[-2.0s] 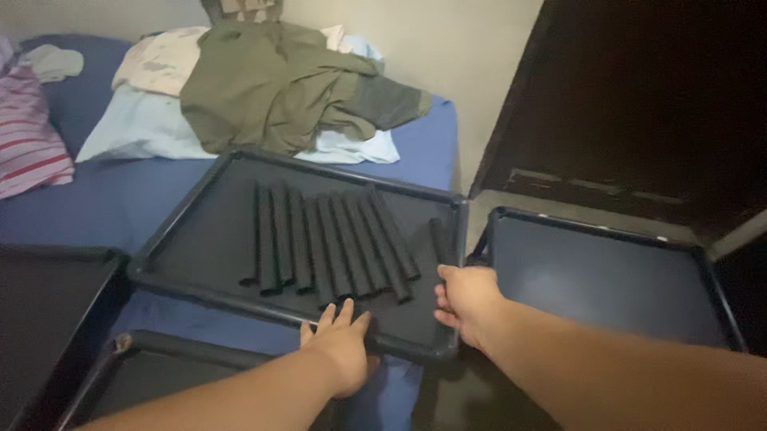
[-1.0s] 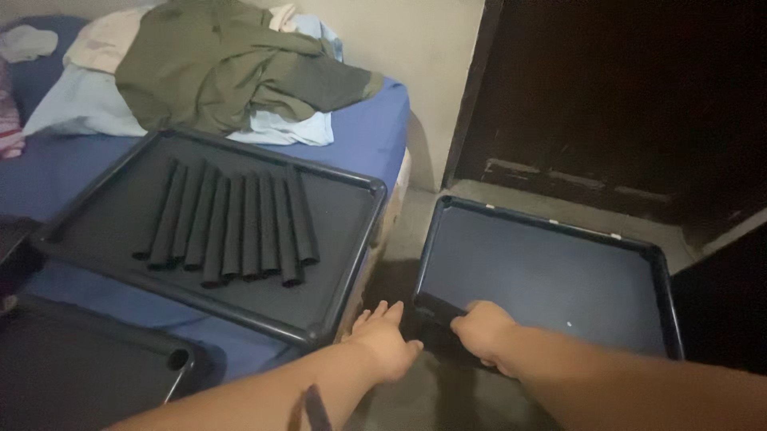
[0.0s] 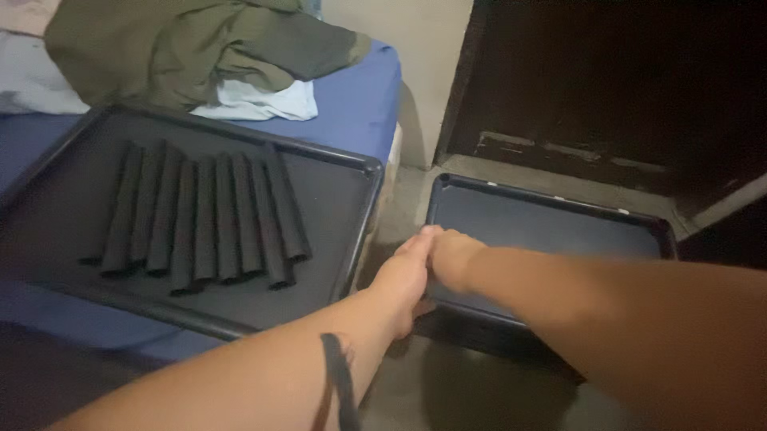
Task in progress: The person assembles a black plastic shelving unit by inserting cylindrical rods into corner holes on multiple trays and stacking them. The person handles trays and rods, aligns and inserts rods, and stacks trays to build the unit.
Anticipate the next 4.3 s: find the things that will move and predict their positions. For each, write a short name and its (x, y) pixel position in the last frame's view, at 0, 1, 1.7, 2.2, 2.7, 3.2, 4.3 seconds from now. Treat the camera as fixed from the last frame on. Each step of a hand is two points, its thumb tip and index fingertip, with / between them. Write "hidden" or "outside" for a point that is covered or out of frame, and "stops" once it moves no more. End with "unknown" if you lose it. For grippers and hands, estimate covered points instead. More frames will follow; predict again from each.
black plastic rod: (289, 204) (289, 204) (289, 204) (283, 210) (398, 154) (546, 238) (448, 216)
left hand: (426, 233)/(434, 242) (457, 248)/(427, 265) (279, 269)/(277, 265) (266, 285)/(270, 282) (359, 260)/(361, 253) (445, 274)/(442, 249) (473, 291)/(449, 272)
right hand: (436, 269)/(436, 256) (439, 285)/(437, 246) (340, 286)/(328, 251) (287, 261)/(314, 247) (386, 182)/(388, 199) (550, 253)/(549, 270) (459, 218)/(471, 204)

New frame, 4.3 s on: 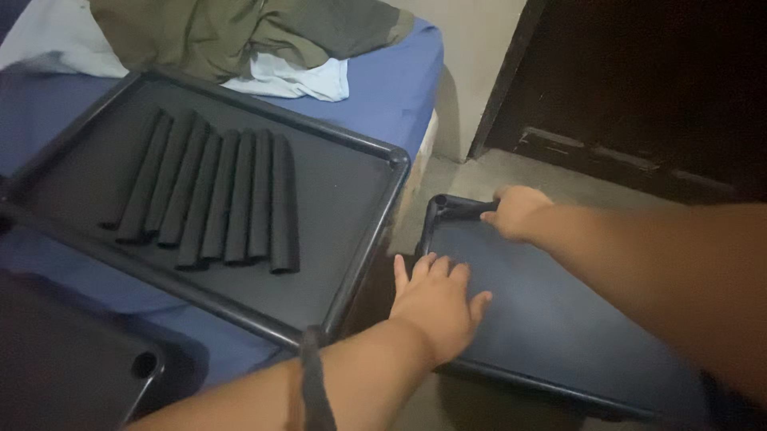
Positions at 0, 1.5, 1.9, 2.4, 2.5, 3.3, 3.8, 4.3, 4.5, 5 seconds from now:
black plastic rod: (472, 212) (454, 180) (470, 141) stops
black plastic rod: (283, 204) (283, 204) (283, 204) (283, 204) (293, 196) (552, 226) (713, 380) (749, 421) (752, 426) (724, 405)
left hand: (484, 298)/(461, 272) (486, 329)/(458, 303) (466, 325)/(441, 293) (431, 407)/(452, 348) (430, 408)/(449, 342) (402, 292)/(411, 284) (399, 232)/(397, 214) (453, 275)/(415, 207) (517, 313)/(511, 237) outside
right hand: (484, 216)/(500, 203) (470, 161)/(476, 161) (393, 184)/(399, 141) (291, 291)/(283, 253) (287, 278)/(290, 244) (589, 260)/(585, 250) (750, 409)/(752, 409) outside outside outside/(751, 414)

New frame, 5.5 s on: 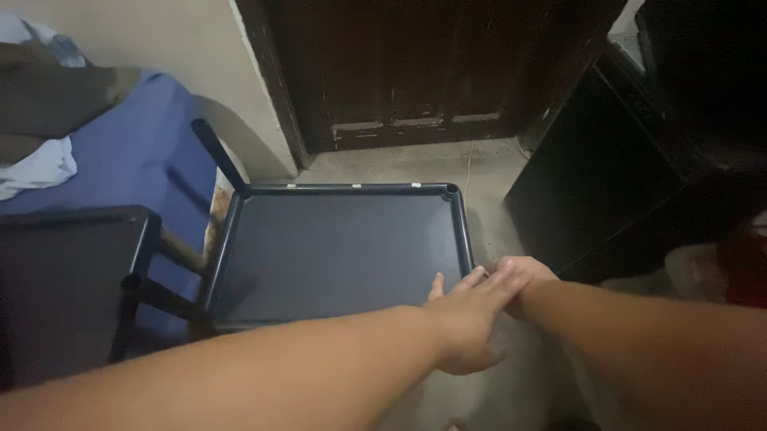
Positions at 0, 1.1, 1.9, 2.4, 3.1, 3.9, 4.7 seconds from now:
black plastic rod: outside outside outside outside (310, 213) (475, 191) hidden
left hand: (499, 353)/(529, 274) (262, 353)/(233, 272) (42, 388)/(29, 354) (3, 325)/outside (288, 328)/(288, 268) (225, 300)/(138, 263) (477, 199)/(490, 127)
right hand: (490, 318)/(490, 295) (326, 322)/(320, 255) (104, 389)/(110, 317) (111, 325)/(156, 299) (318, 251)/(320, 262) (485, 205)/(496, 217) (468, 170)/(472, 162)

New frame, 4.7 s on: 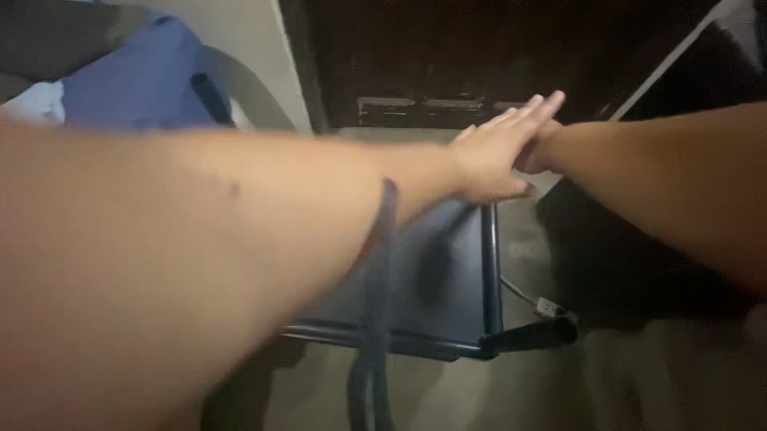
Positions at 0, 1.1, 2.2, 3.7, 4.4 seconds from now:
left hand: (521, 195)/(549, 105) (528, 171)/(566, 95) (190, 279)/(194, 270) outside outside
right hand: (510, 157)/(515, 147) (503, 157)/(509, 126) (524, 342)/(524, 319) outside outside

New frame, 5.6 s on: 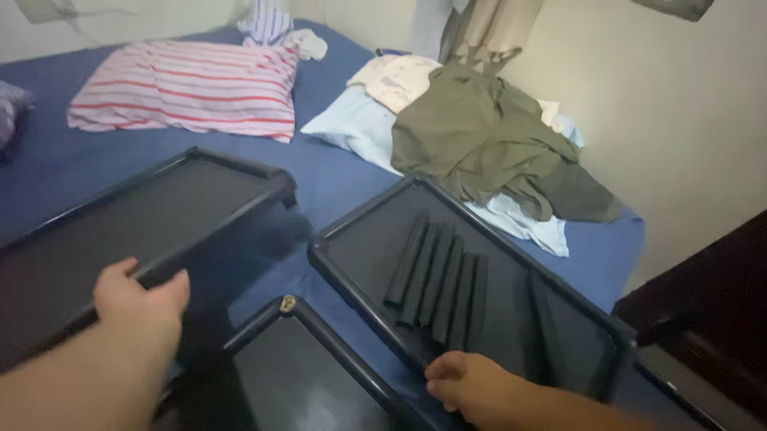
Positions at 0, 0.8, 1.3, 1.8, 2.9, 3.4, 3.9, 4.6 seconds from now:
black plastic tray: (126, 239) (306, 249) (528, 267) outside outside outside outside outside
left hand: (123, 267)/(150, 283) (313, 326)/(327, 318) (523, 368)/(520, 361) outside outside outside outside outside
right hand: (434, 387)/(434, 383) (558, 299)/(512, 323) outside outside outside outside outside outside

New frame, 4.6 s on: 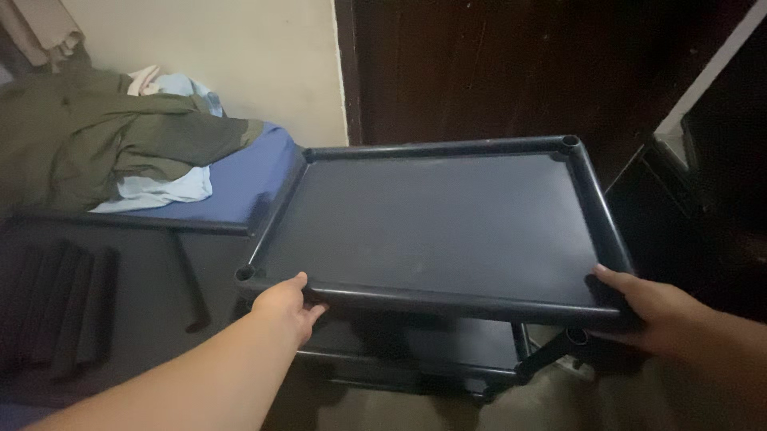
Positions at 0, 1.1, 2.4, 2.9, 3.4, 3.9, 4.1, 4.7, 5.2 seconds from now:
black plastic tray: (434, 227) (428, 232) (422, 234) (427, 245) (425, 245) (429, 241) (427, 242) (435, 236) (422, 243)
left hand: (300, 273)/(301, 284) (304, 281)/(306, 301) (298, 290)/(299, 311) (349, 296)/(287, 280) (467, 354)/(511, 310) (464, 356)/(508, 310) (468, 350)/(510, 307) (440, 361)/(425, 295) (260, 335)/(259, 322)
right hand: (602, 273)/(608, 298) (603, 265)/(599, 297) (592, 326)/(578, 301) (593, 310)/(594, 336) (589, 322)/(616, 329) (596, 320)/(619, 321) (593, 318)/(616, 316) (584, 310)/(615, 311) (418, 344)/(421, 294)

